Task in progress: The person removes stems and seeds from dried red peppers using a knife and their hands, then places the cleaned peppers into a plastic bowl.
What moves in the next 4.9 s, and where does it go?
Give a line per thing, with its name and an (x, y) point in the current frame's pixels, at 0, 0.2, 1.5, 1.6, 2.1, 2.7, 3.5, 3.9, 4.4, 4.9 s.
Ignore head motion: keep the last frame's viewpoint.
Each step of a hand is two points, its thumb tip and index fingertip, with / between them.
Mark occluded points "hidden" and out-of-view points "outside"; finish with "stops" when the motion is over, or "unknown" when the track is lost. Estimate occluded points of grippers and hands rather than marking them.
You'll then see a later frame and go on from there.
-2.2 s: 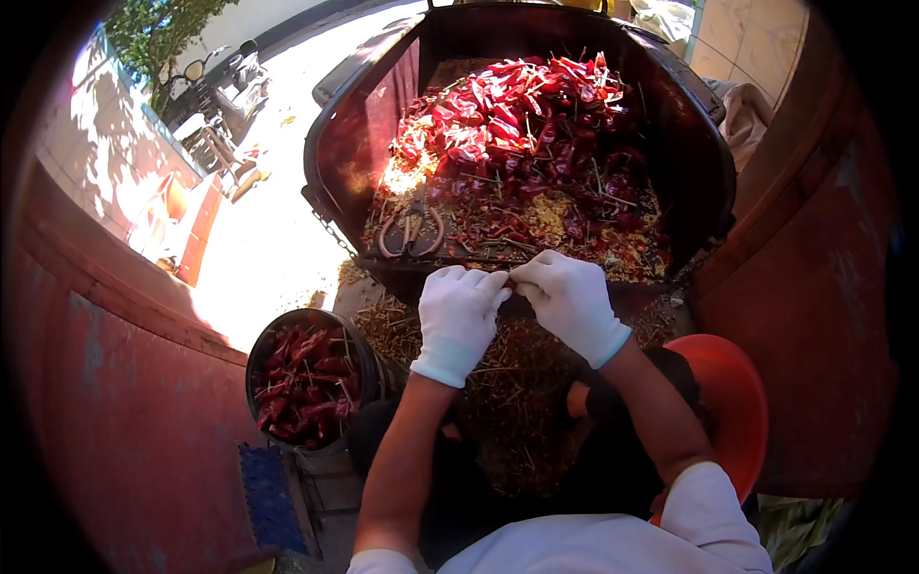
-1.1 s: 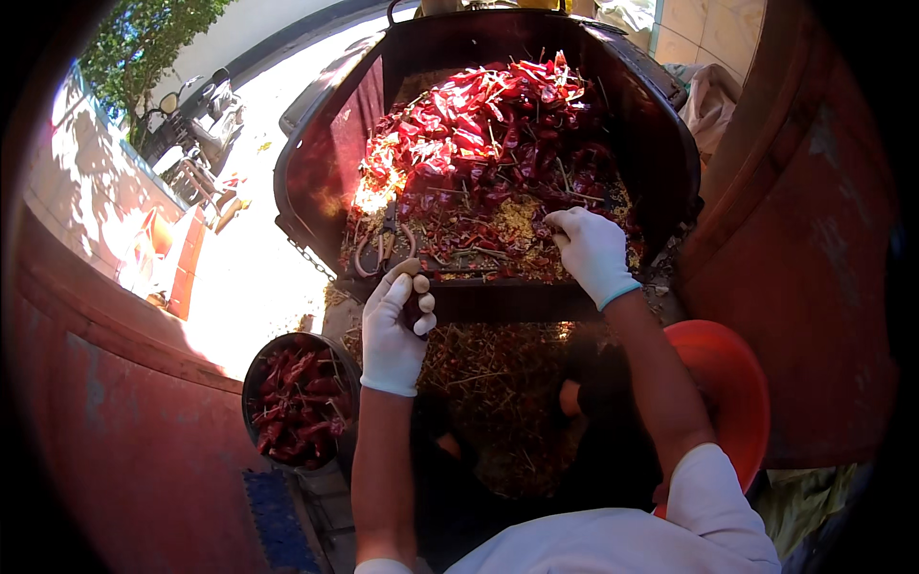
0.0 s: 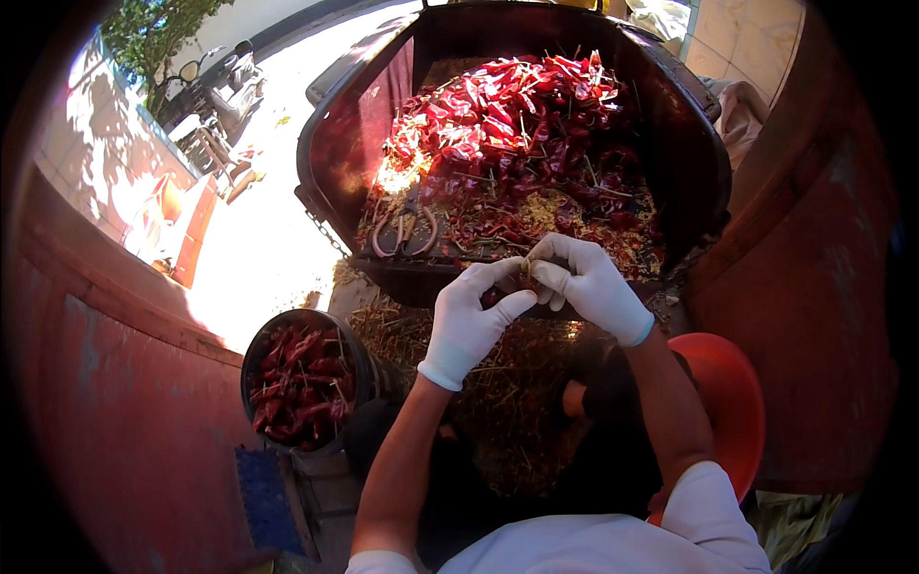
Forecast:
dried red pepper: (517, 281) (511, 286) (450, 288) (452, 297) (459, 301) hidden hidden hidden hidden hidden
dried red pepper: hidden hidden hidden hidden hidden (561, 211) (566, 216) (494, 271) (461, 299) (465, 304)
left hand: (528, 297)/(517, 264) (520, 295)/(509, 281) (427, 251)/(463, 251) (430, 254)/(465, 260) (448, 261)/(458, 285) (474, 264)/(485, 271) (490, 269)/(492, 262) (507, 276)/(499, 259) (447, 264)/(458, 267) (458, 268)/(466, 260)
right hand: (536, 268)/(530, 270) (532, 272)/(530, 271) (594, 217)/(587, 204) (578, 217)/(576, 204) (573, 217)/(562, 202) (561, 217)/(564, 208) (570, 195)/(561, 199) (518, 266)/(510, 262) (565, 250)/(569, 234) (555, 259)/(552, 243)

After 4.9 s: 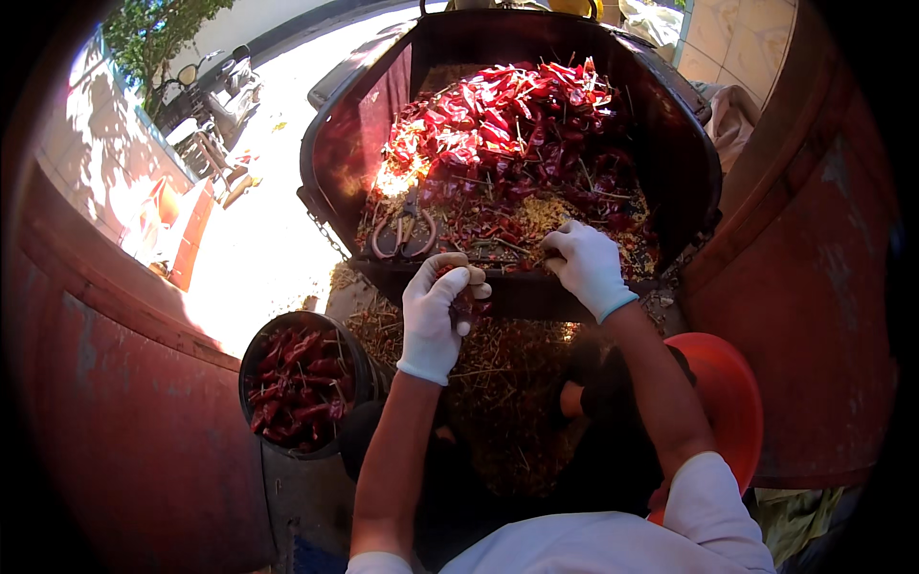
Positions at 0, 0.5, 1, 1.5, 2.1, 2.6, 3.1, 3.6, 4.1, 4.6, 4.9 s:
dried red pepper: (551, 254) (550, 259) (555, 235) (521, 288) (552, 425) (574, 448) (596, 422) (609, 419) (630, 430) (732, 426) (716, 424)
left hand: (458, 267)/(465, 260) (460, 260)/(474, 264) (478, 263)/(484, 265) (531, 300)/(516, 273) (553, 419)/(546, 410) (573, 433)/(571, 426) (604, 422)/(604, 417) (615, 422)/(617, 407) (627, 431)/(627, 415) (704, 442)/(713, 411) (678, 427)/(684, 408)
right hand: (551, 260)/(549, 244) (561, 260)/(550, 251) (577, 225)/(574, 223) (541, 275)/(536, 274) (556, 418)/(558, 404) (585, 430)/(589, 424) (623, 416)/(617, 411) (628, 431)/(632, 400) (644, 444)/(651, 430) (749, 438)/(751, 424) (721, 430)/(722, 417)

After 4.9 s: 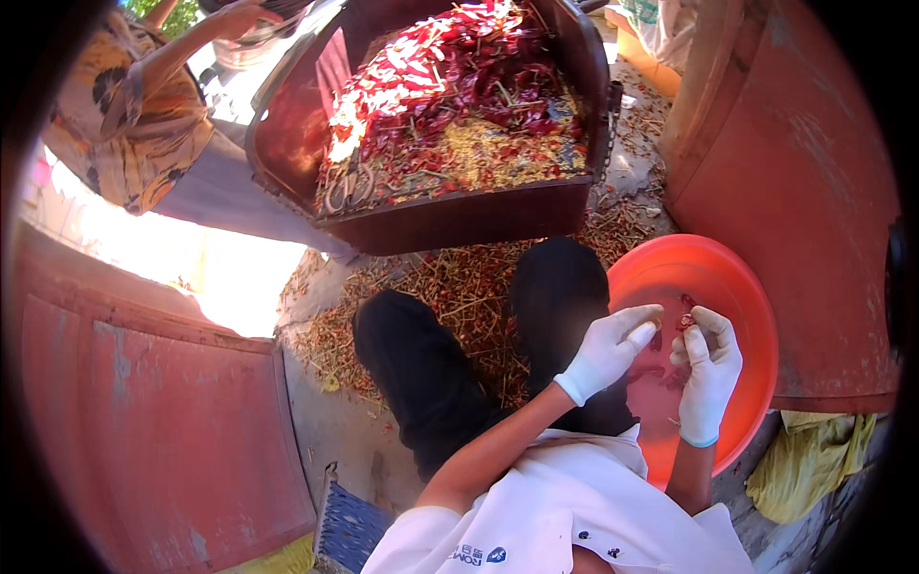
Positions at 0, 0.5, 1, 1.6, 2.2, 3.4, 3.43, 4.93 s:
dried red pepper: (686, 321) (627, 327) (579, 333) (547, 328) (545, 327) (538, 354) (535, 355) (631, 301)
left hand: (647, 329)/(653, 308) (616, 331)/(615, 320) (571, 338)/(575, 332) (537, 331)/(546, 328) (539, 334)/(533, 321) (531, 359)/(536, 352) (528, 359)/(534, 353) (372, 376)/(370, 367)
right hand: (693, 327)/(693, 312) (634, 327)/(631, 313) (589, 338)/(580, 324) (556, 323)/(550, 315) (555, 325)/(546, 317) (542, 348)/(541, 352) (541, 348)/(539, 353) (637, 298)/(629, 295)

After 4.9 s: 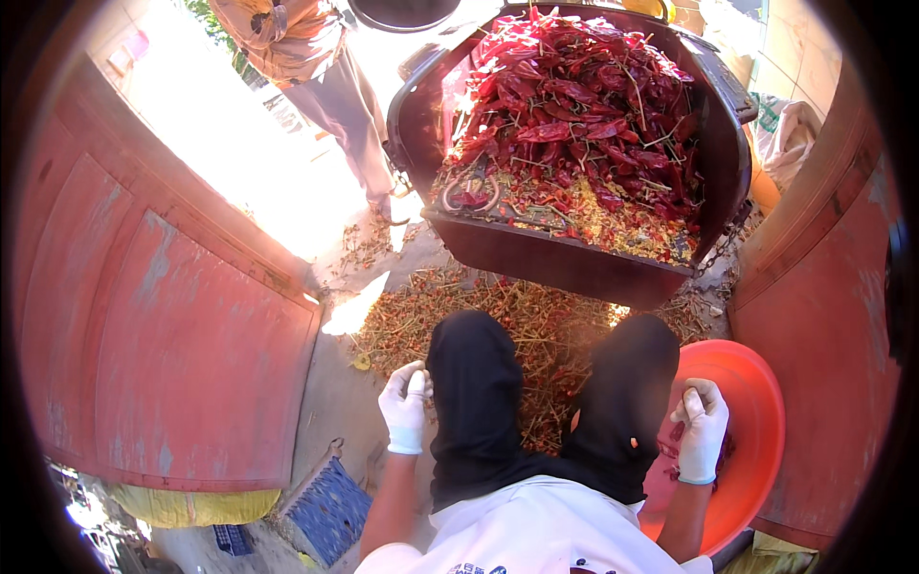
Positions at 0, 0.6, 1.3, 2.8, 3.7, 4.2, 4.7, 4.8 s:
small folding stool with blue woven seat: (329, 511) (323, 507) (297, 495) (313, 501) stops
dried red pepper: (686, 392) (684, 394) (667, 390) (677, 408) (649, 416) stops
left hand: (425, 377)/(425, 369) (415, 513)/(404, 505) (355, 479)/(354, 478) (617, 405)/(621, 391) (642, 420)/(644, 413) (636, 415)/(639, 412) stops
right hand: (692, 391)/(686, 387) (691, 390)/(685, 386) (673, 387)/(667, 382) (680, 414)/(681, 403) (655, 422)/(658, 412) (654, 419)/(653, 412) stops

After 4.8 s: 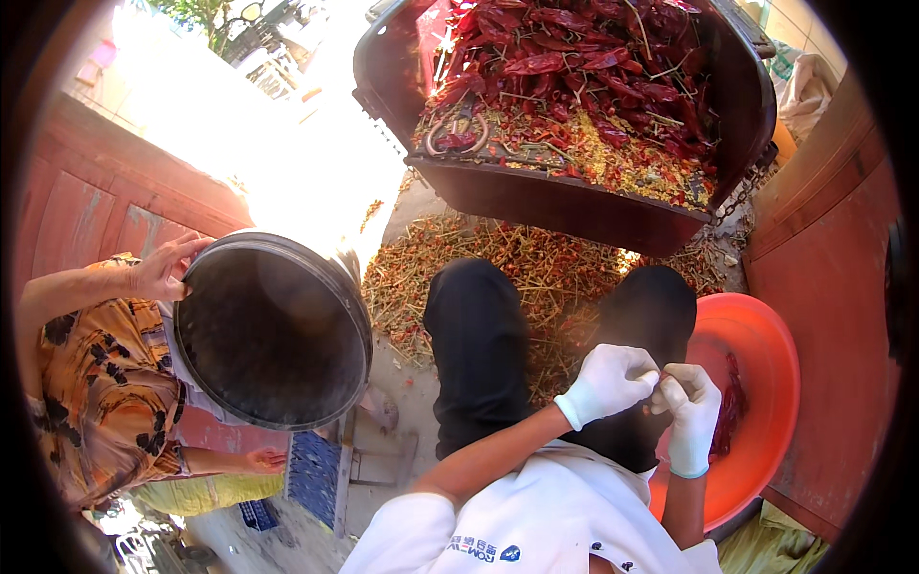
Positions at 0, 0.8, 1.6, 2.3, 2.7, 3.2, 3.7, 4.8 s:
dried red pepper: (661, 376) (662, 372) (668, 361) (658, 367) (650, 366) (650, 352) (660, 359) (652, 346)
left hand: (649, 375)/(651, 371) (652, 380)/(655, 365) (656, 362)/(663, 352) (649, 371)/(658, 357) (642, 369)/(648, 362) (640, 353)/(645, 347) (648, 366)/(654, 350) (641, 348)/(648, 333)
right hand: (668, 379)/(665, 372) (668, 377)/(665, 373) (674, 364)/(670, 359) (669, 373)/(671, 364) (657, 374)/(660, 367) (662, 352)/(658, 348) (663, 366)/(665, 353) (660, 353)/(662, 346)

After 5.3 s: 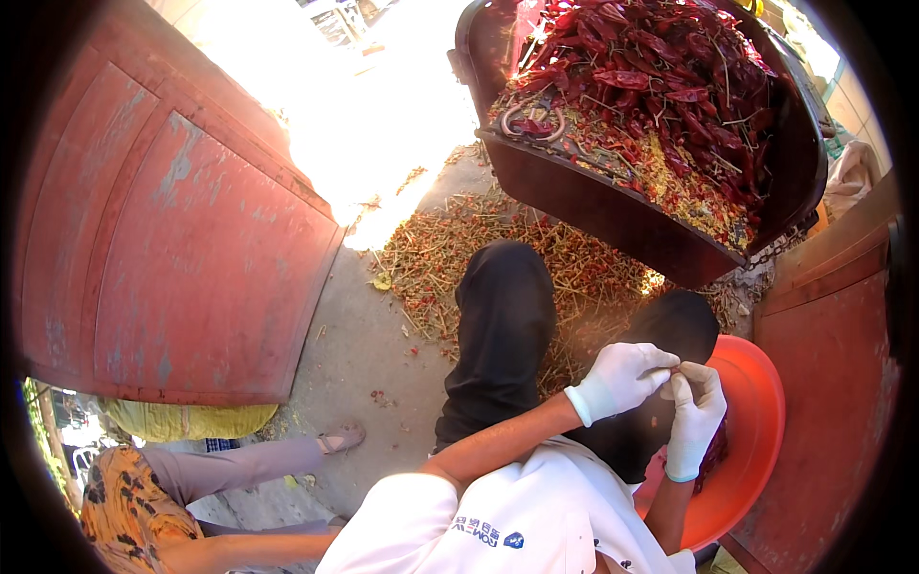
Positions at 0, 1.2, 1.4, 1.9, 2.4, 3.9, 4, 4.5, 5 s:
dried red pepper: (675, 370) (673, 374) (674, 374) (673, 375) (671, 373) (658, 358) (652, 354) (683, 268) hidden
left hand: (663, 375)/(674, 359) (663, 377)/(670, 364) (663, 378)/(670, 366) (664, 380)/(669, 369) (661, 377)/(665, 367) (647, 363)/(650, 354) (631, 351)/(637, 338) (487, 290)/(488, 283) (520, 288)/(520, 275)
right hand: (679, 376)/(681, 370) (677, 382)/(679, 374) (678, 382)/(679, 374) (677, 382)/(678, 376) (675, 382)/(677, 374) (665, 360)/(663, 354) (666, 353)/(664, 346) (695, 269)/(694, 261) (680, 272)/(680, 255)

